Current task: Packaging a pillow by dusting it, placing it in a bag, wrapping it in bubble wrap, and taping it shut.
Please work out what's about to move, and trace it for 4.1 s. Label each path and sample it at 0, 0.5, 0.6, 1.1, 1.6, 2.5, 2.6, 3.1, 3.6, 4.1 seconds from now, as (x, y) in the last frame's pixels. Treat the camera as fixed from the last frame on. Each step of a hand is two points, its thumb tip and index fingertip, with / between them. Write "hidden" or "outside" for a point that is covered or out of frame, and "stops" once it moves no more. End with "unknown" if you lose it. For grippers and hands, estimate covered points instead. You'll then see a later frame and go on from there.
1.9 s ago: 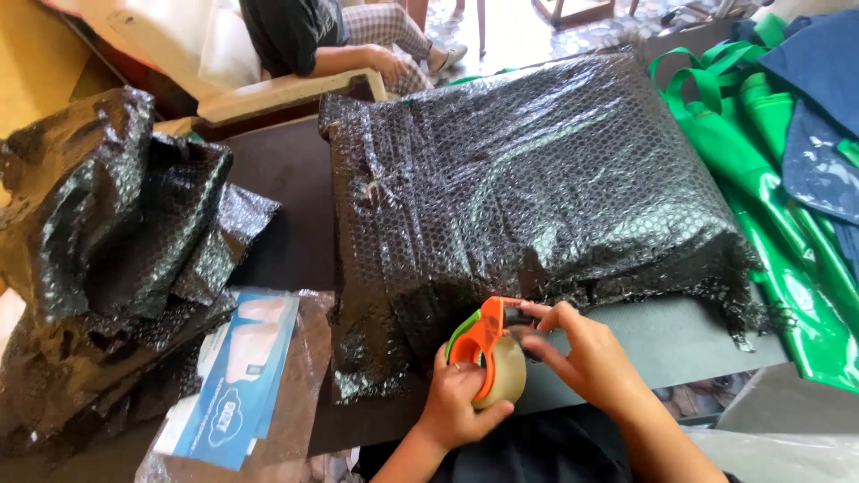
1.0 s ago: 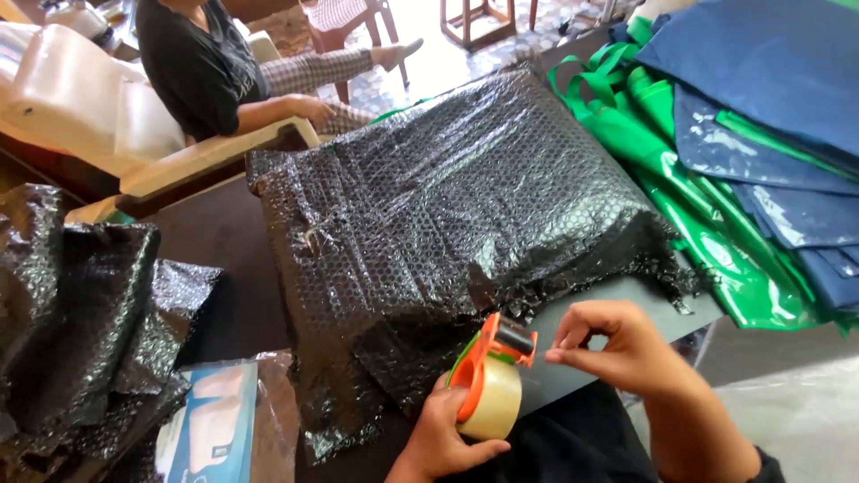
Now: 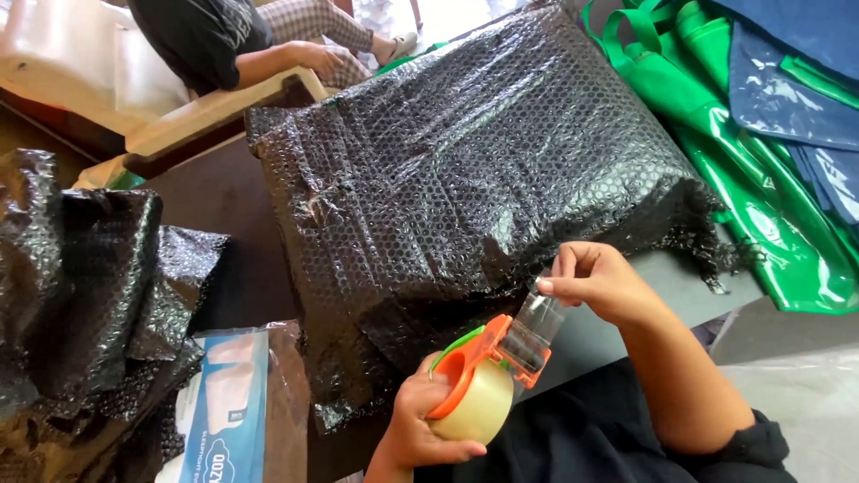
orange tape dispenser with clear tape roll: (478, 384) (485, 409) (487, 405) (217, 399) (220, 407) (201, 422) stops
pillow in black bubble wrap: (472, 195) (472, 195) (472, 195) (472, 195) (472, 195) (461, 184) (462, 176) (460, 176) (462, 176) (451, 184)
strip of clear tape: (540, 314) (541, 362) (541, 363) (579, 275) (406, 204) (363, 194) (362, 189) (362, 193) (353, 197) (352, 194)
left hand: (487, 455)/(455, 421) (472, 435)/(445, 457) (459, 415)/(453, 400) (268, 405)/(229, 442) (234, 395)/(213, 387) (335, 258)/(327, 210) (334, 250)/(329, 211) (324, 187)/(310, 163) (325, 188)/(321, 179) (329, 211)/(314, 182)
right hand: (540, 286)/(577, 288) (520, 342)/(551, 339) (520, 345)/(549, 342) (582, 295)/(587, 282) (434, 280)/(414, 218) (388, 241)/(375, 186) (389, 245)/(376, 188) (387, 259)/(376, 189) (389, 256)/(366, 192) (388, 256)/(366, 188)

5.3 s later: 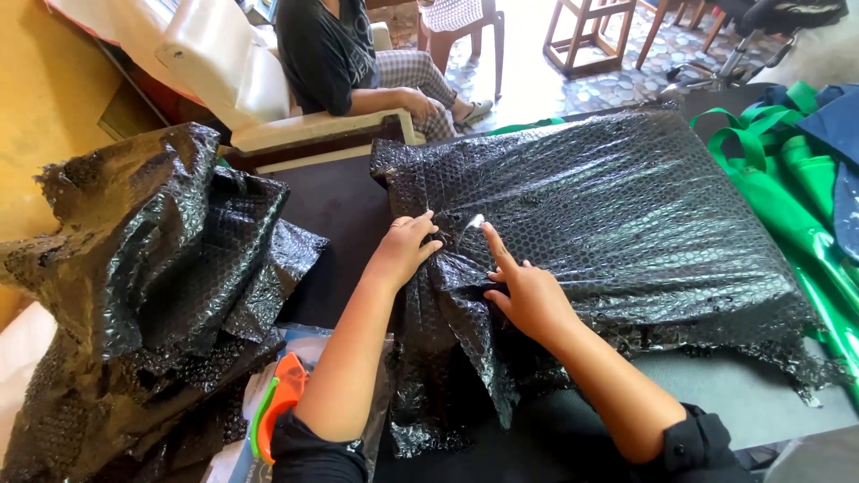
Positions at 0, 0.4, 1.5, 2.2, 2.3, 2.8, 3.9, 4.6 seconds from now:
strip of clear tape: (472, 225) (473, 226) (439, 200) (425, 208) (423, 209) (427, 218) (422, 224) (428, 227)
left hand: (438, 244)/(434, 231) (435, 245)/(434, 226) (431, 242)/(433, 233) (431, 245)/(420, 232) (431, 243)/(410, 230) (433, 247)/(414, 228) (433, 248)/(419, 229) (432, 249)/(426, 223)
right hand: (491, 297)/(490, 227) (493, 297)/(491, 228) (454, 197)/(456, 191) (446, 205)/(449, 205) (444, 209)/(447, 209) (444, 222)/(446, 222) (436, 233)/(433, 227) (437, 234)/(431, 229)

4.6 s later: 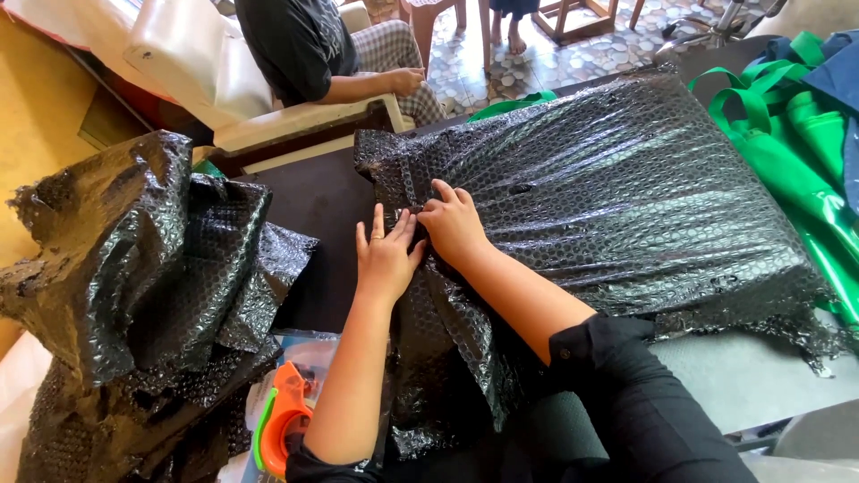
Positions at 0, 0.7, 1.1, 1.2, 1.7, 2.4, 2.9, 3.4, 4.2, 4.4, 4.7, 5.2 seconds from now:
orange tape dispenser with clear tape roll: (279, 424) (279, 424) (279, 424) (279, 424) (279, 424) (279, 424) (279, 424) (279, 424) (279, 424) (279, 424) (293, 424) (540, 391)
pillow in black bubble wrap: (577, 241) (573, 234) (575, 235) (578, 235) (584, 253) (588, 240) (592, 241) (603, 244) (600, 231) stops
strip of clear tape: (417, 221) (416, 223) (432, 210) stops
left hand: (423, 244)/(415, 217) (423, 244)/(415, 221) (425, 242)/(408, 215) (425, 240)/(408, 214) (430, 326)/(394, 273) (523, 399)/(525, 355) (528, 372)/(537, 362) (515, 375)/(526, 354) (474, 367)/(477, 350) (370, 418)/(286, 383) (344, 436)/(267, 419) (579, 454)/(524, 363)
right hand: (428, 227)/(421, 222) (406, 259)/(427, 214) (407, 259)/(428, 216) (407, 257)/(429, 216) (504, 292)/(495, 295) (555, 386)/(545, 378) (630, 344)/(617, 323) (637, 364)/(641, 335) (674, 352)/(671, 331) (684, 379)/(674, 359) (675, 377)/(664, 352) (628, 364)/(625, 333)

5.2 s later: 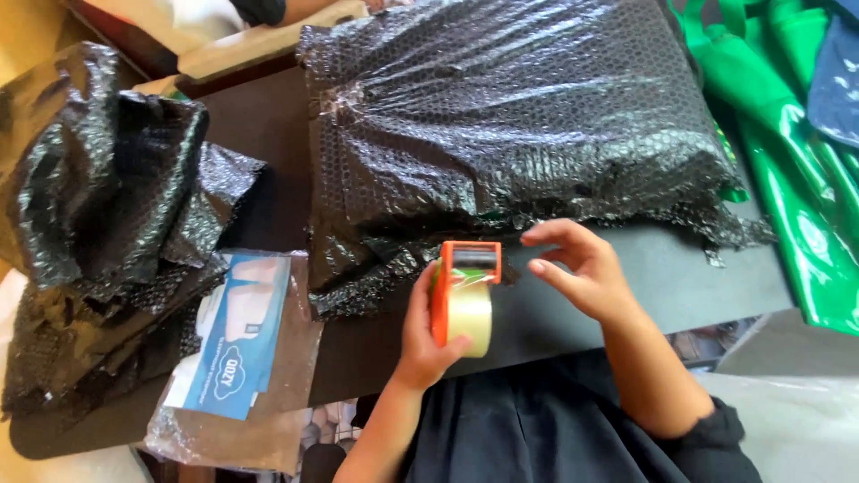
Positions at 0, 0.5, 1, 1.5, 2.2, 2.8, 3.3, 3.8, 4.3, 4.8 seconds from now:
orange tape dispenser with clear tape roll: (463, 298) (484, 297) (488, 290) (480, 286) (491, 309) (491, 312) (494, 319) (501, 330) (487, 324) (476, 326)
strip of clear tape: hidden hidden hidden hidden hidden (527, 243) (525, 262) (538, 283) (798, 278) (780, 325)
left hand: (472, 344)/(432, 264) (498, 337)/(457, 262) (510, 343)/(479, 300) (498, 339)/(492, 322) (502, 373)/(476, 354) (486, 360)/(464, 351) (489, 367)/(465, 356) (496, 380)/(478, 361) (488, 374)/(478, 352) (484, 372)/(476, 349)
right hand: (529, 265)/(531, 236) (502, 264)/(512, 241) (514, 245)/(518, 251) (505, 273)/(523, 265) (565, 265)/(588, 272) (526, 221)/(552, 230) (517, 244)/(542, 248) (536, 262)/(561, 272) (821, 274)/(842, 273) (780, 313)/(793, 285)

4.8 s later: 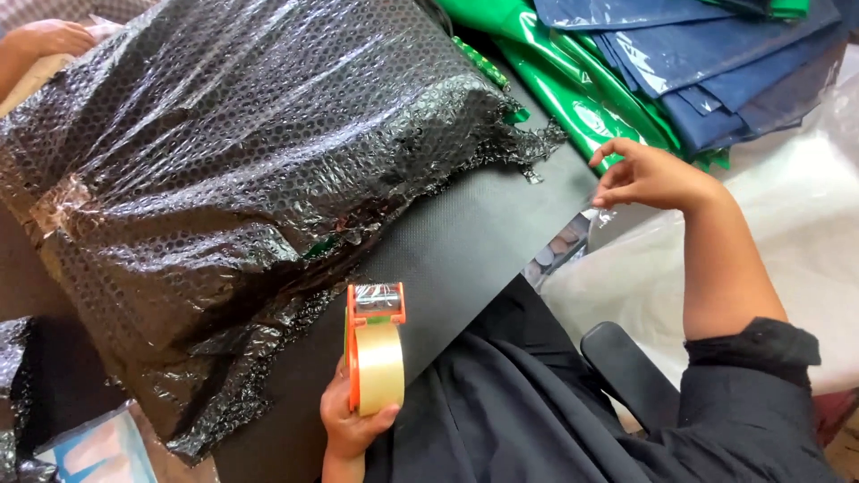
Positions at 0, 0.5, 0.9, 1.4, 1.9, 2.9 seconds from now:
orange tape dispenser with clear tape roll: (376, 352) (375, 352) (372, 344) (349, 332) (353, 336) (357, 342)
left hand: (396, 404)/(381, 381) (396, 405)/(383, 389) (393, 399)/(380, 367) (396, 370)/(355, 321) (396, 376)/(379, 342) (401, 388)/(381, 359)
right hand: (595, 203)/(593, 173) (580, 203)/(591, 177) (583, 189)/(617, 161) (354, 294)/(341, 257) (340, 297)/(351, 293) (363, 321)/(385, 311)

